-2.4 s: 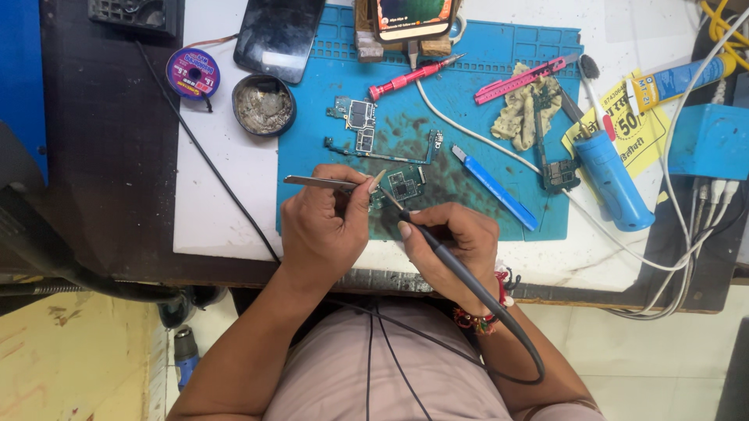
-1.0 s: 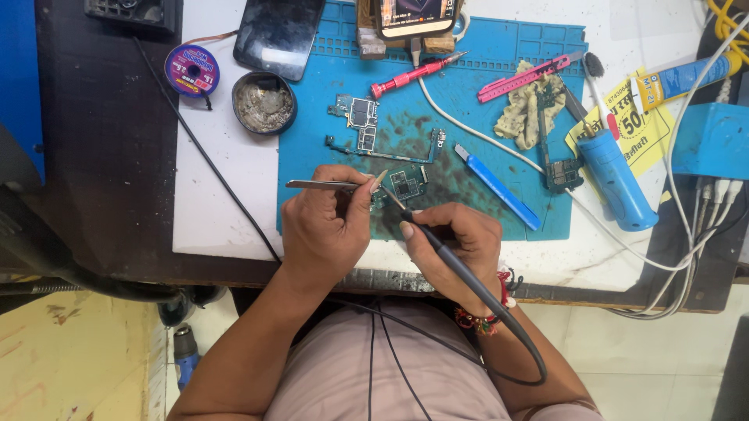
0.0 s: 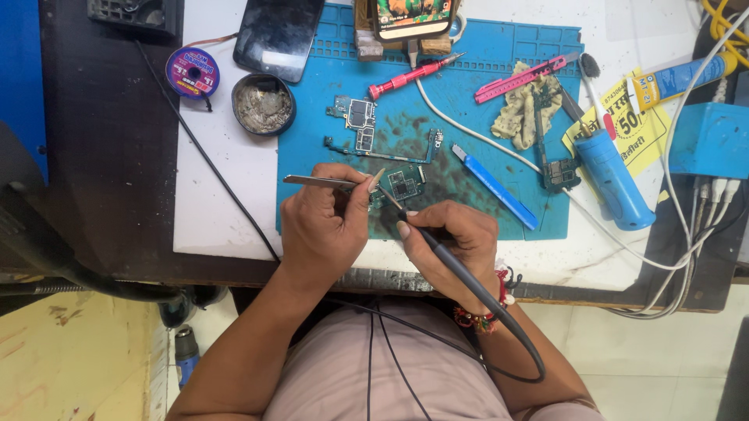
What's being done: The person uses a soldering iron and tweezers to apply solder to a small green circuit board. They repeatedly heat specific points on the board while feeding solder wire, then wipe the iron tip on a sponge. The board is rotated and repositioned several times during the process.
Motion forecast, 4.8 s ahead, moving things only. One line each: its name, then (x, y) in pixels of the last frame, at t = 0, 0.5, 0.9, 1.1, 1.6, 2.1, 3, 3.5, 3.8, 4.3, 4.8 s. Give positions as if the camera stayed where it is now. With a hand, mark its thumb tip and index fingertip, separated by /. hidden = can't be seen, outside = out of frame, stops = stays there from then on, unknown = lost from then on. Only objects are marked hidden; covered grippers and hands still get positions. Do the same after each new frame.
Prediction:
soldering iron with dark handle: (439, 250) (446, 252) (444, 255) (442, 254) (443, 254) (441, 253) (440, 256) (441, 255) (442, 256) (449, 255) (430, 238)
metal tweezers: (328, 184) (327, 183) (325, 180) (326, 179) (327, 179) (327, 179) (327, 179) (328, 179) (327, 180) (298, 178) (284, 207)
left hand: (371, 181)/(357, 179) (369, 181)/(357, 178) (369, 180)/(357, 182) (369, 180)/(357, 182) (370, 181)/(358, 182) (370, 181)/(358, 182) (368, 180)/(358, 182) (370, 181)/(358, 182) (370, 181)/(358, 182) (359, 178)/(347, 172) (336, 199)/(320, 189)
right hand: (404, 223)/(413, 218) (413, 224)/(425, 220) (403, 225)/(418, 225) (399, 224)/(415, 222) (400, 222)/(413, 222) (398, 221)/(414, 221) (394, 223)/(410, 221) (395, 223)/(411, 221) (398, 223)/(413, 224) (412, 222)/(425, 221) (398, 217)/(410, 183)

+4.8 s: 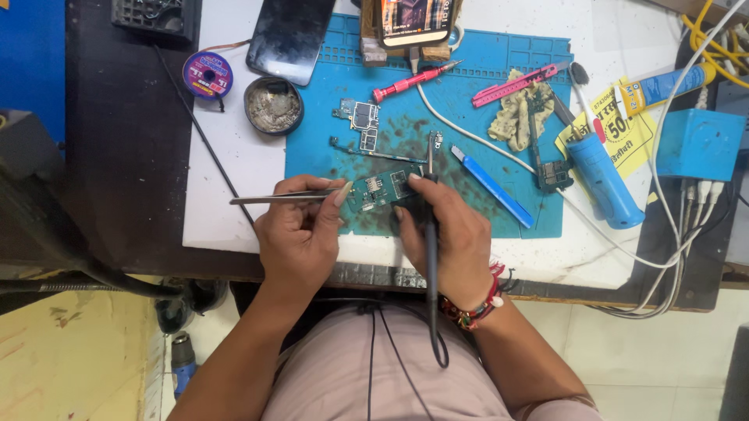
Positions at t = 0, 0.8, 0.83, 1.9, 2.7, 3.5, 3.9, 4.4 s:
soldering iron with dark handle: (431, 228) (428, 226) (428, 226) (448, 251) stops
metal tweezers: (293, 198) (324, 199) (324, 199) (331, 193) stops
left hand: (342, 191)/(327, 182) (363, 201)/(351, 200) (364, 201)/(352, 200) (374, 188)/(368, 182) stops
right hand: (400, 209)/(412, 175) (408, 193)/(405, 174) (408, 192)/(405, 173) (411, 221)/(423, 221) stops

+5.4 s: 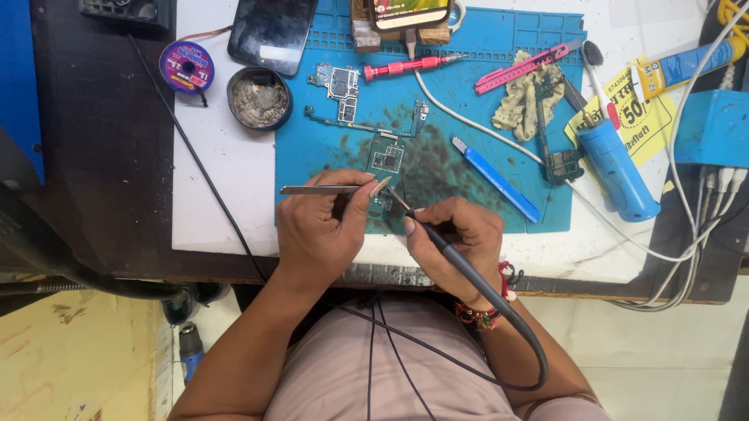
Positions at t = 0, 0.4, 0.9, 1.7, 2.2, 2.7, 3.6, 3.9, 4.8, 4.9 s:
soldering iron with dark handle: (447, 249) (446, 248) (447, 249) (449, 249) (447, 249) (447, 249) (447, 251) (446, 248) (454, 245) (427, 247)
metal tweezers: (330, 189) (330, 190) (329, 189) (330, 190) (330, 190) (329, 190) (328, 189) (328, 189) (290, 193) (277, 201)
left hand: (374, 184)/(367, 181) (373, 184)/(366, 181) (373, 185)/(366, 182) (373, 184)/(366, 181) (373, 184)/(366, 181) (373, 184)/(366, 181) (374, 183)/(367, 182) (373, 183)/(366, 180) (354, 184)/(346, 172) (334, 189)/(324, 177)
right hand: (407, 218)/(420, 215) (409, 219)/(422, 216) (410, 218)/(423, 215) (410, 215)/(420, 214) (408, 217)/(421, 216) (410, 216)/(420, 215) (408, 218)/(421, 217) (410, 217)/(421, 216) (407, 215)/(420, 185) (385, 222)/(398, 184)

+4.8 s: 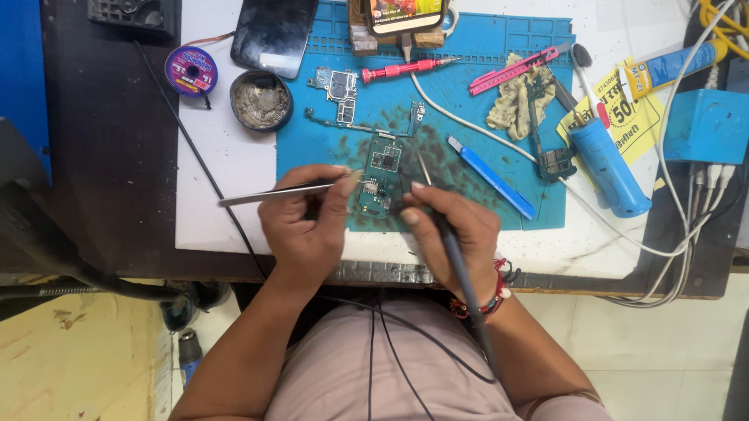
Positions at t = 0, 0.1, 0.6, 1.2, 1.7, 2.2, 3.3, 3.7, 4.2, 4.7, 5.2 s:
soldering iron with dark handle: (449, 240) (423, 243) (390, 229) (423, 233) (412, 234) (410, 236) (436, 243) stops
metal tweezers: (289, 192) (276, 199) (266, 208) (162, 123) (176, 112) (189, 111) (322, 202) (321, 201) stops
small green circuit board: (380, 173) (380, 175) (380, 169) (369, 168) stops
left hand: (351, 182)/(343, 171) (332, 187)/(322, 175) (317, 190)/(305, 179) (222, 96)/(213, 90) (232, 86)/(226, 78) (242, 87)/(238, 82) (359, 190)/(356, 177) stops
right hand: (404, 212)/(416, 182) (383, 219)/(394, 182) (372, 194)/(374, 177) (380, 198)/(398, 174) (368, 203)/(382, 179) (368, 206)/(379, 184) (399, 215)/(410, 208) (395, 217)/(405, 210) (390, 213)/(401, 206) (384, 207)/(394, 197) (394, 218)/(403, 209)

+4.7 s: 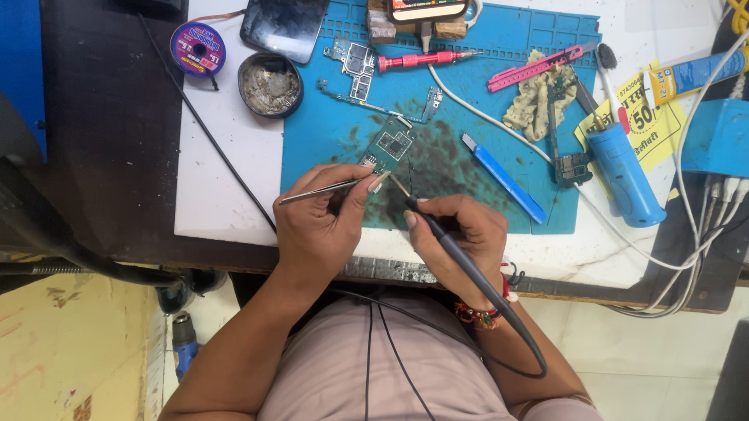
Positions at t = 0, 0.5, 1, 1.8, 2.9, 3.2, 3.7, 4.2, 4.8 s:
metal tweezers: (329, 188) (328, 189) (327, 189) (357, 184) (284, 181) (324, 221) (323, 206) stops
left hand: (373, 179)/(366, 168) (374, 181)/(366, 169) (373, 180)/(365, 171) (384, 198)/(356, 173) (331, 184)/(344, 167) (346, 196)/(338, 167) (359, 196)/(353, 180) stops
right hand: (401, 202)/(412, 192) (408, 213)/(418, 204) (411, 213)/(421, 204) (410, 211)/(419, 207) (429, 213)/(443, 203) (418, 226)/(431, 218) stops

